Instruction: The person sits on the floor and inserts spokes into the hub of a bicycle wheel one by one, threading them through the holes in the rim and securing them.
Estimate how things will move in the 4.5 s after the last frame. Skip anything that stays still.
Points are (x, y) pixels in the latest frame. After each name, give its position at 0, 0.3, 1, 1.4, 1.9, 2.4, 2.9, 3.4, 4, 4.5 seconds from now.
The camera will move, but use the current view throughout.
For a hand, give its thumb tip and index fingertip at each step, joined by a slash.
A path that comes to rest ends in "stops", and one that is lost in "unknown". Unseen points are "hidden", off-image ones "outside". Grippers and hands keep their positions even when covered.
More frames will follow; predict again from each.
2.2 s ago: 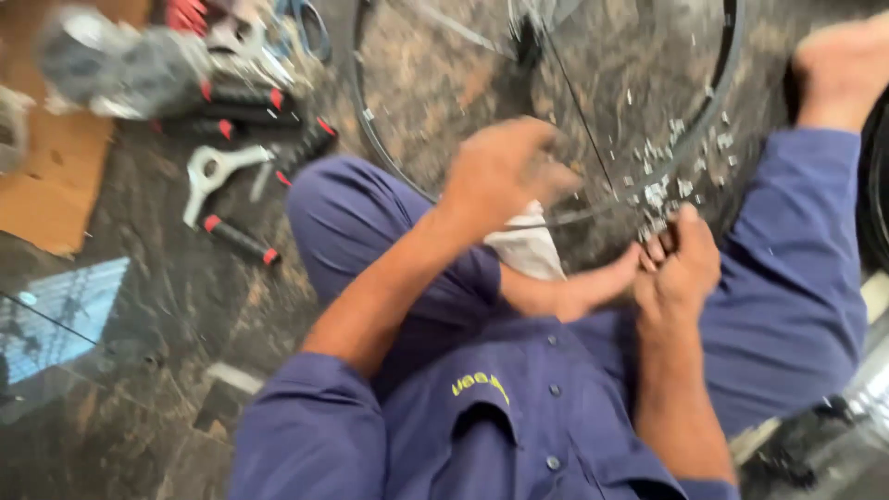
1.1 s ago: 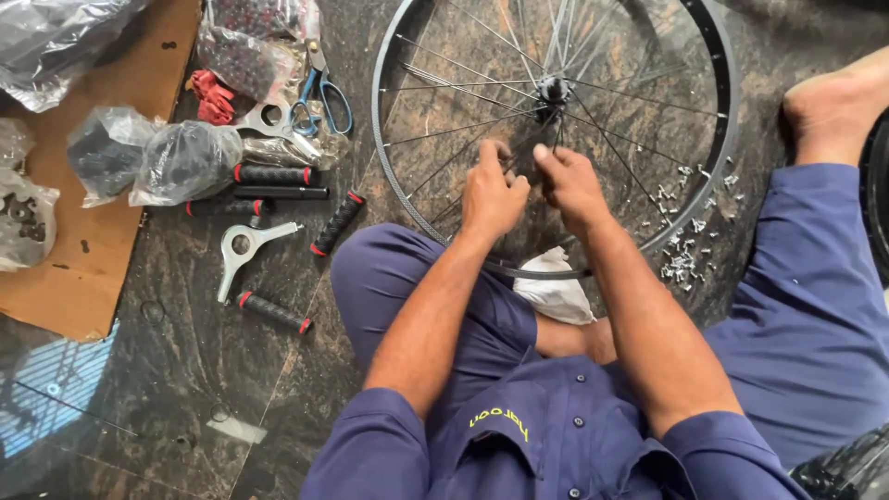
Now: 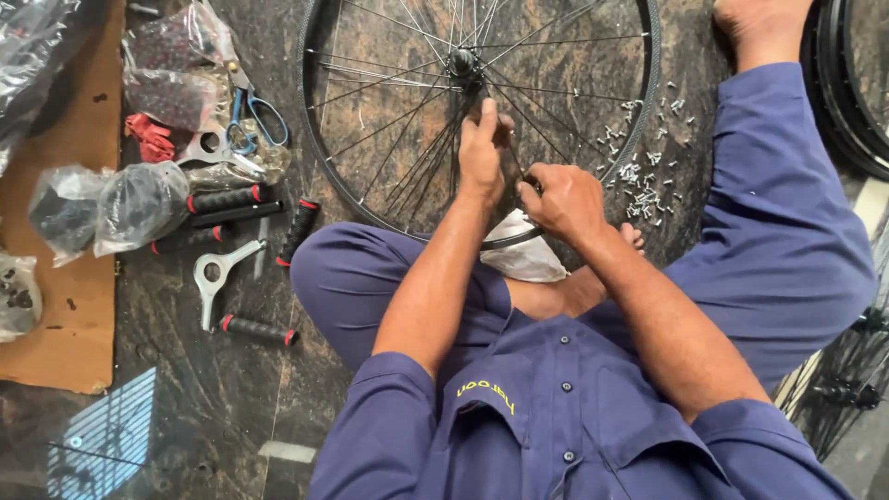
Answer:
black spoked bicycle wheel: (469, 72) (478, 73) (471, 81) (467, 75) (454, 75) (445, 75) (440, 70) (438, 70) (443, 69) (456, 61)
left hand: (485, 108)/(493, 112) (509, 140)/(511, 149) (537, 200)/(532, 187) (539, 194)/(534, 177) (552, 172)/(545, 176) (563, 158)/(560, 155) (566, 133)/(568, 135) (569, 132)/(569, 134) (571, 135)/(570, 139) (589, 146)/(592, 125)
right hand: (521, 188)/(533, 184) (534, 182)/(545, 180) (543, 193)/(549, 187) (564, 192)/(562, 180) (598, 199)/(597, 192) (580, 195)/(577, 192) (593, 191)/(595, 183) (610, 161)/(613, 158) (600, 159)/(604, 151) (601, 167)/(607, 156)

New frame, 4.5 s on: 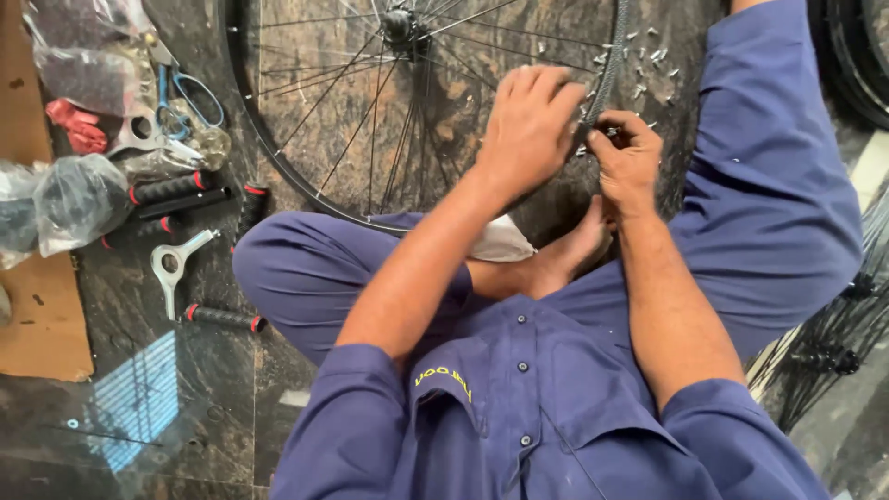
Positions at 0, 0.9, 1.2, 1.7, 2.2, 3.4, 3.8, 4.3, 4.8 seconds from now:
black spoked bicycle wheel: (408, 39) (426, 53) (417, 48) (418, 48) (417, 54) (430, 64) (413, 73) (419, 77) (420, 76)
left hand: (571, 123)/(572, 99) (572, 126)/(568, 122) (570, 124)/(564, 120) (570, 122)/(566, 118) (577, 118)/(571, 113) (539, 149)/(529, 139) (532, 139)/(524, 126) stops
right hand: (591, 136)/(596, 123) (581, 146)/(590, 129) (594, 157)/(592, 134) (585, 149)/(586, 138) (593, 142)/(587, 130) (590, 141)/(589, 133) (561, 164)/(568, 152) stops

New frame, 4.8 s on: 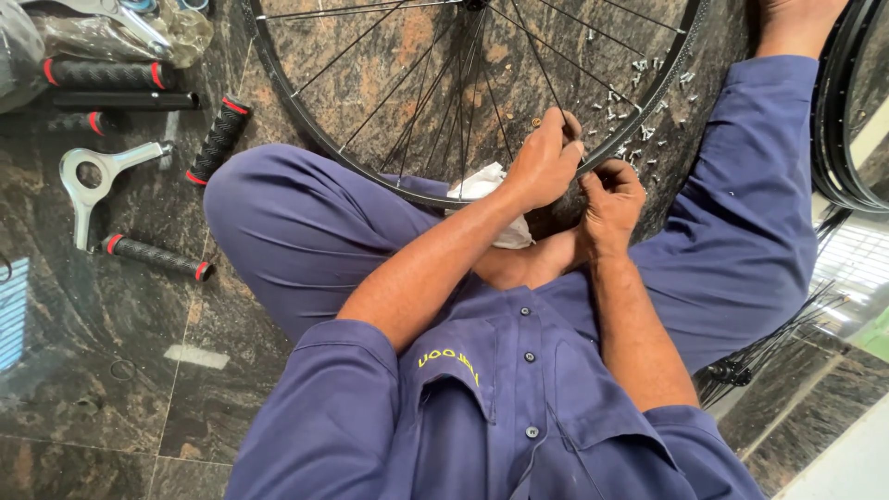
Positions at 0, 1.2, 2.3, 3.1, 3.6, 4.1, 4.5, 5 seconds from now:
black spoked bicycle wheel: (472, 28) outside outside outside outside outside outside outside
left hand: (577, 144)/(571, 129) (597, 147)/(616, 128) (596, 150)/(616, 131) (599, 153)/(623, 133) (598, 156)/(621, 142) (613, 152)/(623, 145) (617, 156)/(642, 128) (600, 163)/(622, 135)
right hand: (584, 172)/(594, 168) (594, 166)/(601, 159) (588, 175)/(604, 161) (591, 177)/(608, 160) (659, 139)/(661, 134) (686, 115)/(669, 113) (674, 118)/(648, 113) (653, 108)/(639, 103)

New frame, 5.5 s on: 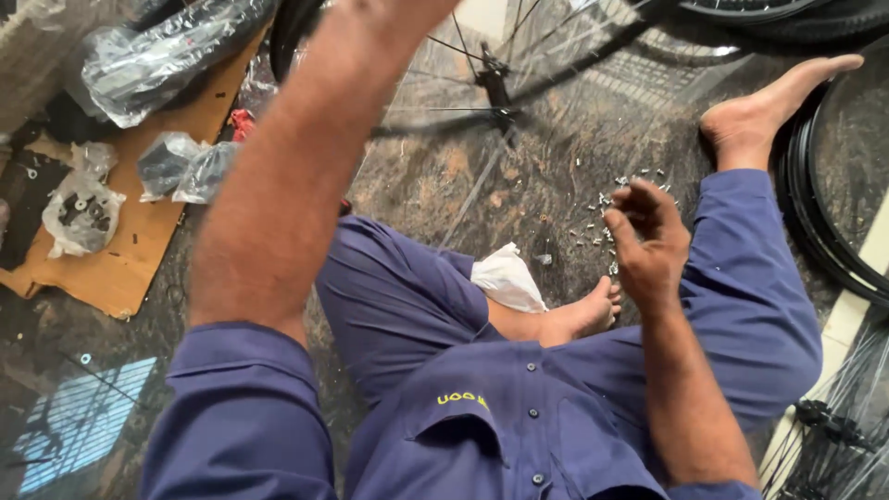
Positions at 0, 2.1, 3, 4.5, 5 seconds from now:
black spoked bicycle wheel: (493, 49) (545, 103) (556, 123) (500, 123) (480, 133)
left hand: (498, 51)/(506, 14) (554, 97)/(547, 63) (501, 190)/(494, 182) unknown
right hand: (610, 214)/(629, 187) (548, 182)/(536, 151) (539, 176)/(541, 161) (566, 181)/(574, 175) (533, 216)/(537, 213)

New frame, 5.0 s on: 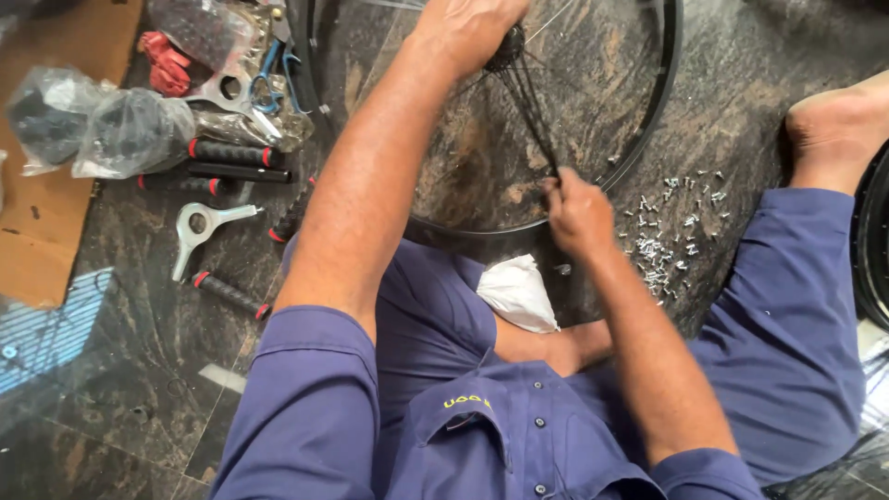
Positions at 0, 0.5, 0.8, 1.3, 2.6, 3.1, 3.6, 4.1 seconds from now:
black spoked bicycle wheel: (500, 49) (499, 55) (497, 67) (514, 84) (505, 76) stops
right hand: (550, 181)/(555, 176) (511, 207)/(521, 189) (500, 224)/(521, 201) (533, 117)/(542, 105) (512, 120)/(514, 119) (505, 130)/(511, 127) (507, 132)/(513, 127) (527, 145)/(553, 118)

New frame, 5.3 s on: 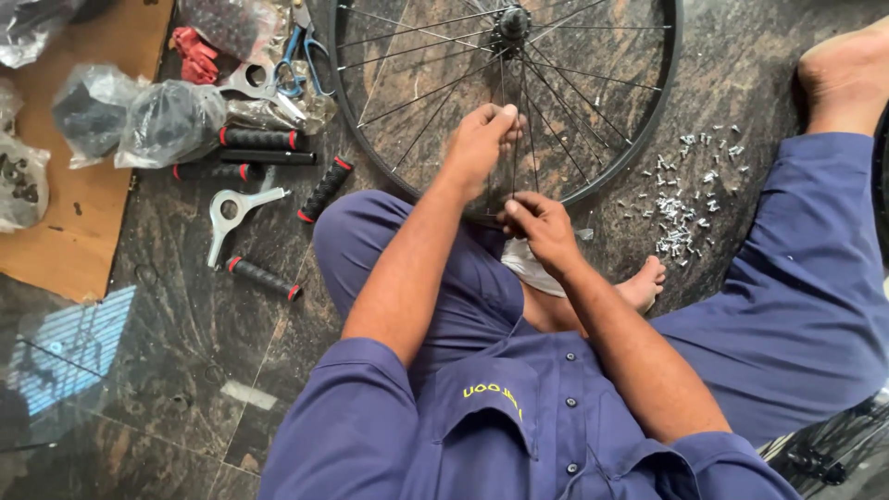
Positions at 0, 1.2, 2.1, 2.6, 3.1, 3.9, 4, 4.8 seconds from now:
black spoked bicycle wheel: (508, 39) (491, 94) (487, 72) (502, 31) (488, 28) (510, 47) (509, 48) (506, 63)
left hand: (515, 108)/(519, 120) (531, 130)/(512, 127) (555, 179)/(540, 170) (573, 187)/(552, 173) (567, 186)/(551, 170) (600, 170)/(584, 156) (599, 169)/(582, 157) (597, 162)/(583, 158)
right hand: (511, 204)/(505, 202) (606, 159)/(624, 156) (614, 152)/(631, 141) (615, 188)/(639, 151) (629, 165)/(621, 139) (665, 195)/(668, 179) (658, 194)/(667, 181) (609, 195)/(634, 184)

